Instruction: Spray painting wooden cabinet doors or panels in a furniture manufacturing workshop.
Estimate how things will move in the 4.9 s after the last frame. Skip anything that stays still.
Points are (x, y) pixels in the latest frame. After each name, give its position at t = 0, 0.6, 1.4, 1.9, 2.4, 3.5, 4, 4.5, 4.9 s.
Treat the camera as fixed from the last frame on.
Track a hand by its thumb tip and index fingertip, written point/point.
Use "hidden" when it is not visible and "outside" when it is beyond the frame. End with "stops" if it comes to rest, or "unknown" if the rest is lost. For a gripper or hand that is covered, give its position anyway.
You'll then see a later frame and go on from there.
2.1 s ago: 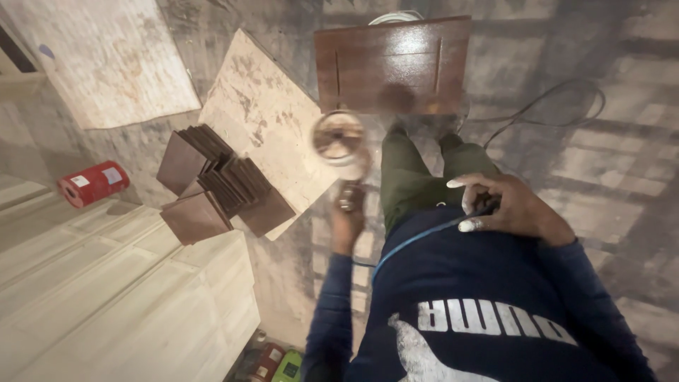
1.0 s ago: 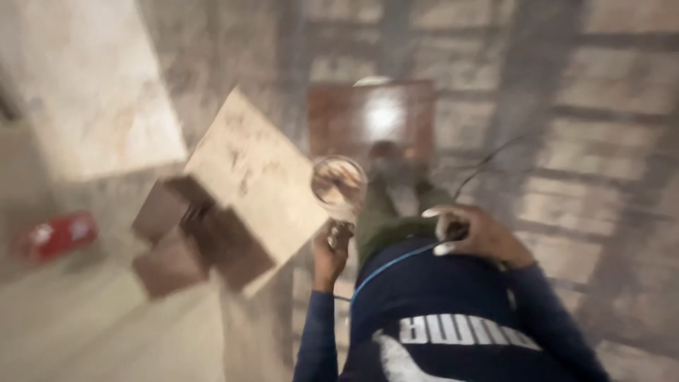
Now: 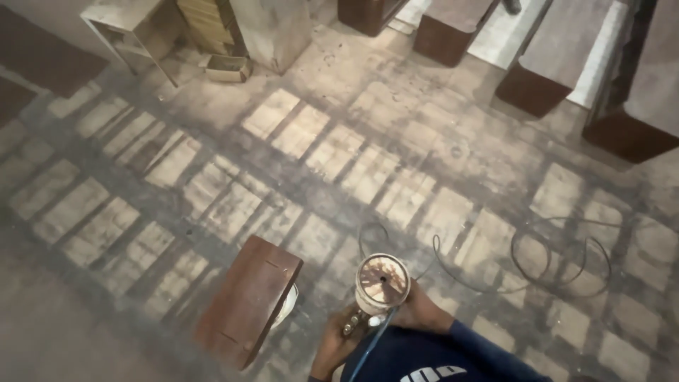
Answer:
paint spray gun with cup: (375, 295) (436, 257) (445, 250) (473, 207) (402, 265) hidden hidden (360, 288) (360, 292)
blue air hose: (375, 340) (446, 291) (467, 271) (456, 264) (421, 291) (391, 256) (392, 274) (405, 281) (409, 296)
left hand: (367, 324)/(368, 310) (441, 283)/(435, 266) (446, 266)/(443, 254) (463, 236)/(458, 216) (401, 289)/(392, 275) unknown
right hand: (396, 273)/(372, 276) (458, 275)/(438, 236) (483, 225)/(457, 220) (473, 233)/(470, 203) (442, 257)/(421, 231) (438, 258)/(442, 255) (432, 270)/(434, 268) (424, 256)/(415, 247) (424, 262)/(402, 252)

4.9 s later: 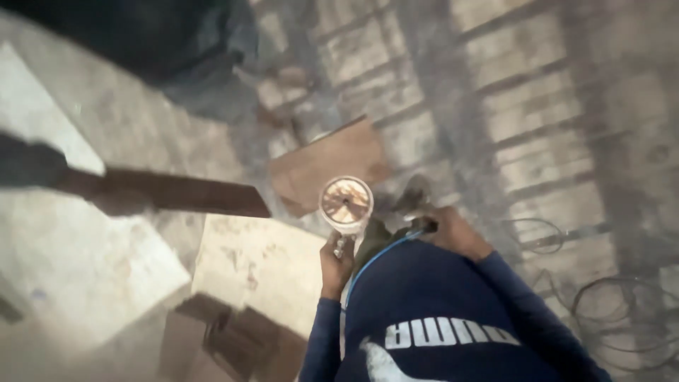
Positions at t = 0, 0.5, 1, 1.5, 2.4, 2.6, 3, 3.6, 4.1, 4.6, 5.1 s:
paint spray gun with cup: (345, 215) (253, 216) (304, 179) (228, 215) (259, 226) (314, 199) (244, 238) (272, 231) (323, 215) (279, 243) (277, 249)
blue air hose: (377, 256) (364, 280) (367, 287) (368, 280) (353, 280) (353, 279) (357, 283) (351, 280) (349, 282) (352, 283) (360, 288)
left hand: (350, 238)/(350, 233) (278, 236)/(267, 230) (326, 208)/(319, 201) (264, 230)/(249, 224) (286, 241)/(281, 236) (335, 229)/(333, 227) (274, 253)/(264, 248) (298, 249)/(294, 238) (340, 245)/(337, 241) (302, 265)/(295, 260) (300, 268)/(294, 264)
right hand: (416, 242)/(407, 217) (391, 258)/(377, 231) (395, 267)/(376, 241) (402, 262)/(383, 232) (386, 260)/(367, 232) (385, 262)/(364, 235) (389, 263)/(369, 235) (383, 259)/(360, 232) (379, 260)/(357, 235) (380, 261)/(360, 236) (386, 265)/(369, 238)

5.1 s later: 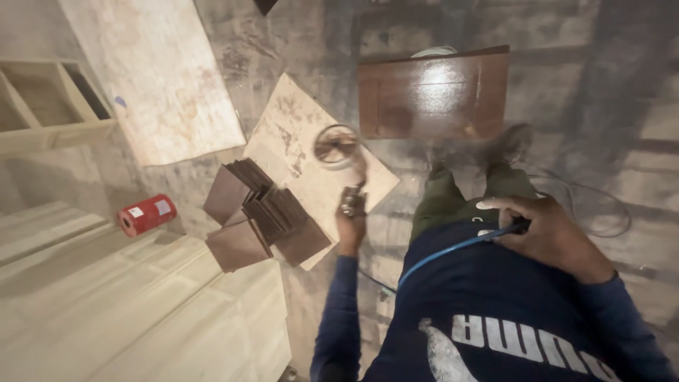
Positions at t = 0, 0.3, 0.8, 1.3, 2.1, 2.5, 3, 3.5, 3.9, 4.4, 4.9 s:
paint spray gun with cup: (345, 168) (366, 175) (323, 182) (305, 204) (313, 201) (325, 196) (333, 187) (345, 171) (341, 119) (361, 98) (351, 119)
blue air hose: (446, 251) (441, 253) (437, 254) (418, 254) (406, 246) (406, 243) (406, 237) (406, 234) (407, 241) (407, 243) (403, 244)
left hand: (363, 197)/(357, 191) (380, 206)/(373, 196) (340, 209)/(336, 203) (337, 219)/(324, 209) (346, 217)/(332, 208) (355, 214)/(348, 206) (362, 210)/(355, 201) (366, 201)/(354, 190) (358, 158)/(345, 146) (377, 142)/(374, 133) (367, 156)/(365, 150)
right hand: (487, 239)/(479, 202) (483, 244)/(469, 204) (480, 239)/(466, 202) (464, 234)/(445, 200) (455, 226)/(433, 192) (455, 223)/(433, 190) (452, 219)/(431, 189) (453, 222)/(436, 189) (455, 231)/(443, 196) (456, 238)/(448, 200) (456, 238)/(450, 198)

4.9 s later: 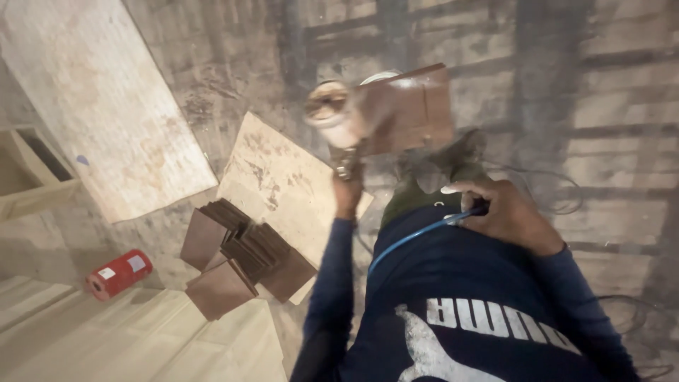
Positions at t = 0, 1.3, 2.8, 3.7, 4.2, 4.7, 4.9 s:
paint spray gun with cup: (339, 127) (301, 163) (317, 178) (287, 204) (392, 154) (533, 183) (542, 186)
blue air hose: (408, 238) (418, 235) (413, 239) (411, 242) (421, 228) (483, 220) (477, 220)
left hand: (359, 162)/(357, 155) (326, 187)/(312, 178) (336, 204)/(323, 196) (310, 223)/(297, 217) (391, 185)/(390, 175) (499, 189)/(515, 171) (498, 204)/(518, 183)
right hand: (460, 224)/(447, 185) (462, 222)/(446, 183) (459, 224)/(440, 187) (455, 222)/(437, 188) (457, 214)/(459, 163) (510, 204)/(562, 166) (513, 200)/(554, 177)

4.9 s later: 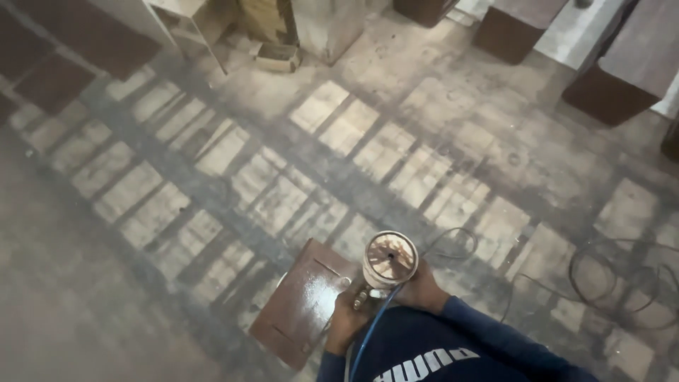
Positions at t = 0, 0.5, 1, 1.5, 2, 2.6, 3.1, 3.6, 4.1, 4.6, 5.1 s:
paint spray gun with cup: (382, 270) (380, 282) (381, 276) (380, 277) (363, 286) (371, 272) (343, 292) (340, 325) outside outside outside
blue air hose: (375, 322) (376, 331) (376, 328) (376, 332) (360, 356) (372, 339) (388, 340) (395, 353) (390, 361) stops
left hand: (375, 301)/(372, 280) (377, 308)/(370, 285) (376, 302)/(368, 280) (369, 310)/(367, 289) (353, 314)/(347, 295) (368, 307)/(353, 285) (371, 329)/(347, 305) (366, 337)/(356, 334) (371, 378)/(369, 381) (379, 381)/outside (387, 379)/(377, 381)
right hand: (377, 290)/(379, 261) (376, 305)/(374, 270) (382, 299)/(376, 264) (378, 300)/(372, 269) (372, 307)/(367, 278) (381, 296)/(371, 268) (387, 290)/(359, 273) (387, 309)/(358, 300) (378, 318)/(353, 310) (381, 308)/(354, 306) (379, 315)/(354, 310)

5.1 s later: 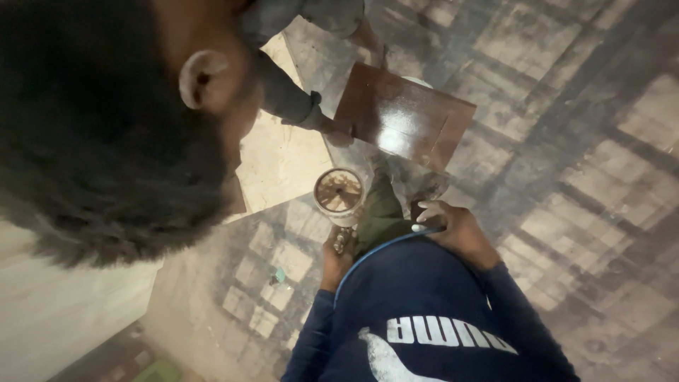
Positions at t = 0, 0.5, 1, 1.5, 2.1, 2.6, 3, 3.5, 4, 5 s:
paint spray gun with cup: (341, 206) (338, 201) (366, 108) (409, 95) (386, 122) (319, 117) (388, 141) (371, 150) (316, 139) (389, 176)
blue air hose: (377, 248) (372, 251) (385, 260) (386, 260) (375, 257) (382, 257) (382, 256) (380, 252) (377, 255) (372, 254)
left hand: (357, 234)/(352, 223) (348, 229)/(344, 223) (362, 148)/(358, 133) (399, 141)/(399, 131) (378, 160)/(382, 149) (329, 152)/(322, 141) (384, 181)/(384, 175) (369, 185)/(370, 180) (324, 170)/(317, 160) (380, 211)/(380, 201)
right hand: (420, 235)/(422, 203) (415, 237)/(419, 205) (419, 258)/(427, 218) (418, 259)/(435, 229) (412, 257)/(425, 225) (415, 253)/(427, 221) (414, 251)/(425, 218) (413, 250)/(422, 214) (410, 252)/(417, 214) (407, 252)/(413, 214)

